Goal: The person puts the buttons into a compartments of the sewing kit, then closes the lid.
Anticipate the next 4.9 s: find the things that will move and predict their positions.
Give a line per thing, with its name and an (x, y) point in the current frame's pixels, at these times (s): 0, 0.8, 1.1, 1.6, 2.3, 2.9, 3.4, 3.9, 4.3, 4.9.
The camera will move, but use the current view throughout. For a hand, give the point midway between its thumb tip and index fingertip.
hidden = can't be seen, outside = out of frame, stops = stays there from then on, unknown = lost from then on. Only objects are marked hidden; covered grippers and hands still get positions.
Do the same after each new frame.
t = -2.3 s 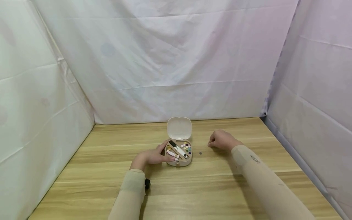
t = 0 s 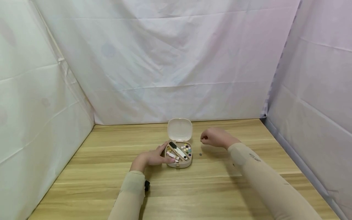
small gray button: (200, 155) (200, 155) (200, 155) (200, 155) (200, 155) (201, 154) (200, 154) (201, 151) (197, 142) (182, 140)
right hand: (203, 143) (183, 145) (183, 146) (185, 146) (208, 139) (201, 156) (201, 157) (202, 155) (198, 145) (183, 145)

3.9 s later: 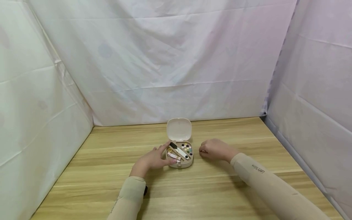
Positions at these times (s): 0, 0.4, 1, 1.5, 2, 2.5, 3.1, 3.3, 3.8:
white sewing kit with hinged lid: (180, 153) (180, 153) (180, 153) (180, 153) (180, 153) (180, 153) (180, 152) (180, 152) (188, 154)
small gray button: (200, 151) (196, 142) (181, 140) hidden hidden hidden hidden hidden hidden
right hand: (202, 155) (197, 145) (182, 145) (181, 147) (180, 146) (188, 146) (186, 151) (186, 151) (195, 153)

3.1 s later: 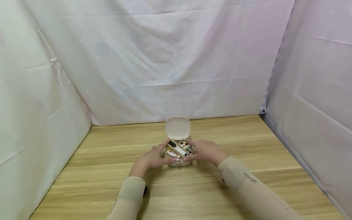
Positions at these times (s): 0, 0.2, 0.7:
white sewing kit with hinged lid: (179, 151) (179, 151) (187, 153)
left hand: (173, 150) (173, 150) (181, 152)
right hand: (185, 150) (185, 150) (194, 152)

